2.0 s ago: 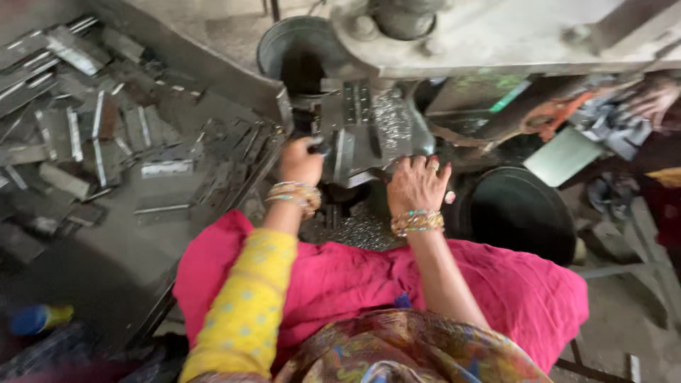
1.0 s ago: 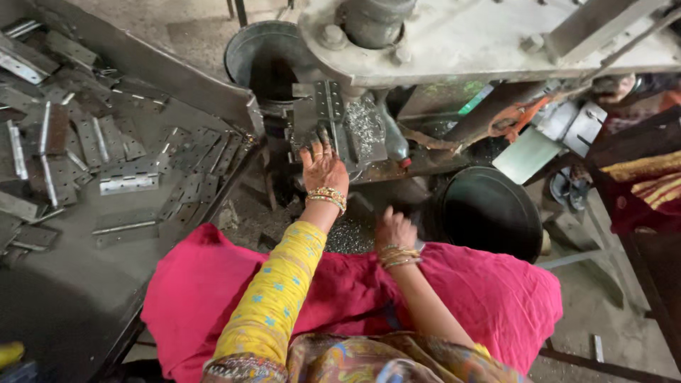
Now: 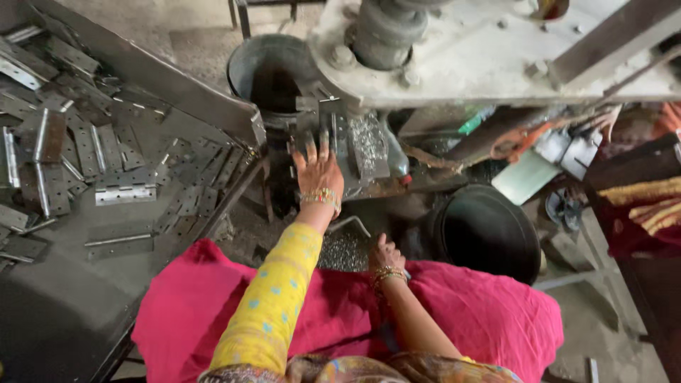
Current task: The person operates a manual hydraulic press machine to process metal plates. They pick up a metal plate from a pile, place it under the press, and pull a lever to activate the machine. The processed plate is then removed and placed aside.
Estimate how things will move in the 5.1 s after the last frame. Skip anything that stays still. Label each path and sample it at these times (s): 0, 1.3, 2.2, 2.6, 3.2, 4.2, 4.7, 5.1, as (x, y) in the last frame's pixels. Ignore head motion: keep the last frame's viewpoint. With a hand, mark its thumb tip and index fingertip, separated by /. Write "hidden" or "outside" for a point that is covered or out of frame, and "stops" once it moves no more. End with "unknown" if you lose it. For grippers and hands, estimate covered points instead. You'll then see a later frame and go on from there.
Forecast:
bent metal press lever: (361, 224) (366, 209) (367, 208) (368, 216) (363, 217) (368, 220) (370, 219) (359, 221)
steel hinge plate: (331, 130) (334, 169) (330, 147) (337, 158) (334, 133) (334, 114) stops
steel hinge plate: hidden hidden hidden hidden hidden hidden (203, 144) (262, 151)
left hand: (331, 163)/(328, 147) (335, 188)/(335, 177) (345, 172)/(332, 168) (343, 179)/(331, 164) (340, 157)/(331, 136) (337, 153)/(338, 142) (206, 149)/(205, 152) (240, 148)/(235, 139)
right hand: (376, 248)/(383, 237) (389, 228)/(392, 224) (389, 229)/(392, 217) (390, 236)/(393, 232) (376, 240)/(386, 230) (384, 250)/(391, 231) (389, 247)/(393, 241) (374, 243)/(379, 232)

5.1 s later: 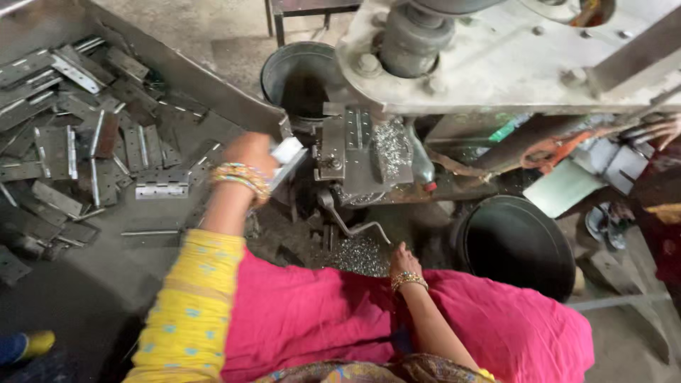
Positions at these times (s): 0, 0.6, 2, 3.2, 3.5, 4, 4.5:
steel hinge plate: (358, 129) (358, 129) (354, 103) hidden hidden hidden hidden
steel hinge plate: (287, 159) (358, 160) (356, 138) (353, 129) (356, 134) (354, 132) (346, 163)
left hand: (267, 155)/(263, 147) (364, 178)/(356, 175) (352, 162)/(351, 148) (354, 149)/(350, 138) (354, 155)/(350, 149) (355, 157)/(354, 143) (360, 197)/(346, 172)
right hand: (395, 254)/(401, 242) (408, 254)/(415, 247) (396, 251)/(402, 234) (397, 241)/(404, 229) (398, 239)/(403, 232) (400, 245)/(403, 239) (403, 243)/(407, 239)

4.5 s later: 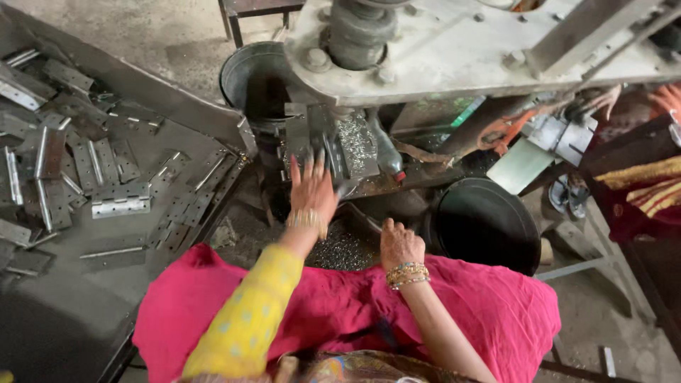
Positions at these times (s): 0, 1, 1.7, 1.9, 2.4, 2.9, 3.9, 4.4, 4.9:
bent metal press lever: (364, 217) (367, 226) (371, 223) (364, 222) (369, 226) (366, 224) (374, 227) (365, 227) (368, 205)
steel hinge plate: (325, 160) (333, 161) (334, 164) (331, 150) (337, 143) (330, 129) stops
steel hinge plate: hidden hidden hidden hidden hidden hidden (230, 168) (273, 169) (333, 156)
left hand: (340, 191)/(324, 168) (341, 174)/(333, 161) (342, 180)/(332, 165) (333, 166)/(328, 152) (337, 162)/(333, 147) (335, 164)/(329, 149) (221, 174)/(219, 170) (255, 169)/(257, 158) (344, 180)/(337, 172)
right hand: (386, 233)/(389, 229) (385, 250)/(393, 240) (389, 239)/(395, 237) (381, 248)/(389, 228) (386, 244)/(391, 235) (383, 246)/(390, 234) (393, 245)/(395, 238) (379, 251)/(384, 243) (390, 222)/(394, 219)

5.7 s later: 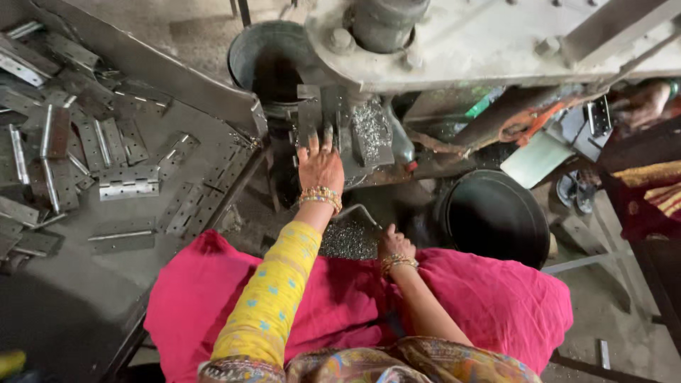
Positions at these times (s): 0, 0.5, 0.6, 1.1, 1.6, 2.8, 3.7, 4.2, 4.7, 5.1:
steel hinge plate: (335, 132) (333, 129) (335, 125) (331, 120) (332, 173) (339, 144) (338, 125) (340, 117) stops
left hand: (334, 165)/(331, 159) (334, 153)/(332, 138) (335, 153)/(333, 136) (333, 154)/(329, 139) (343, 200)/(334, 180) (346, 167)/(337, 149) (338, 155)/(335, 138) (319, 157)/(314, 142) (242, 165)/(216, 145) (223, 177)/(214, 171)
right hand: (385, 245)/(393, 234) (386, 238)/(391, 227) (390, 237)/(394, 226) (380, 242)/(385, 232) (390, 225)/(394, 220) (393, 244)/(402, 230) (388, 238)/(395, 227) (394, 238)/(399, 227) (391, 239)/(395, 236) (383, 240)/(389, 234)

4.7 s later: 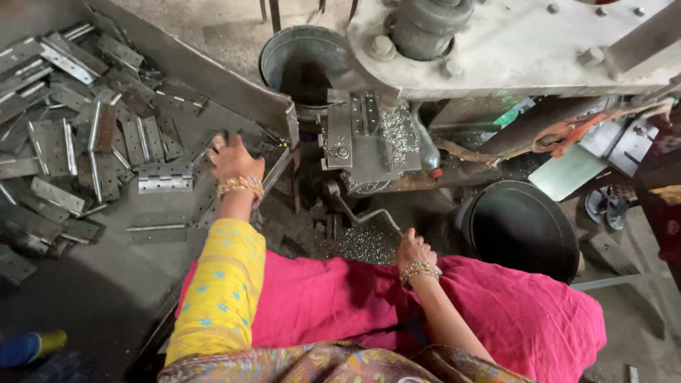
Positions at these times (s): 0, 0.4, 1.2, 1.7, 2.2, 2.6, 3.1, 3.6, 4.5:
steel hinge plate: (240, 149) (250, 156) (367, 161) (361, 144) (362, 140) (361, 127) (360, 139) (369, 157) (366, 138)
left hand: (261, 160)/(236, 139) (242, 171)/(233, 165) (359, 177)/(353, 153) (354, 163)/(351, 147) (357, 153)/(354, 131) (356, 156)/(353, 136) (354, 160)/(355, 129) (385, 147)/(380, 143) (361, 159)/(357, 144)
right hand: (407, 239)/(411, 236) (399, 239)/(405, 233) (401, 226)/(406, 225) (401, 241)/(409, 222) (401, 237)/(407, 226) (404, 234)/(408, 221) (409, 242)/(412, 232) (410, 237)/(412, 230) (411, 234)/(418, 230)

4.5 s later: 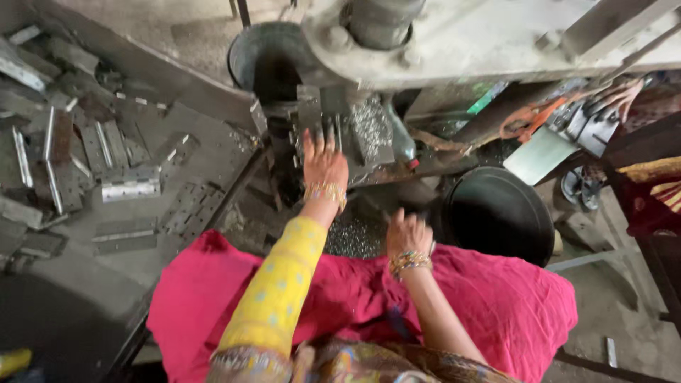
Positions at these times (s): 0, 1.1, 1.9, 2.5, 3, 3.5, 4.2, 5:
steel hinge plate: (336, 132) (326, 109) (339, 114) (339, 114) (339, 114) (339, 114) (329, 96) hidden
steel hinge plate: hidden hidden (214, 158) (251, 148) (338, 150) (337, 145) (335, 133) (335, 112)
left hand: (339, 154)/(334, 139) (340, 139)/(336, 117) (227, 168)/(210, 147) (249, 170)/(245, 152) (342, 166)/(334, 158) (344, 166)/(333, 155) (335, 153)/(332, 136) (336, 155)/(332, 131)
right hand: (395, 225)/(402, 221) (386, 239)/(394, 221) (402, 230)/(408, 229) (398, 237)/(402, 235) (401, 221)/(404, 219) (393, 227)/(398, 226) (394, 241)/(399, 231) (387, 248)/(391, 230)

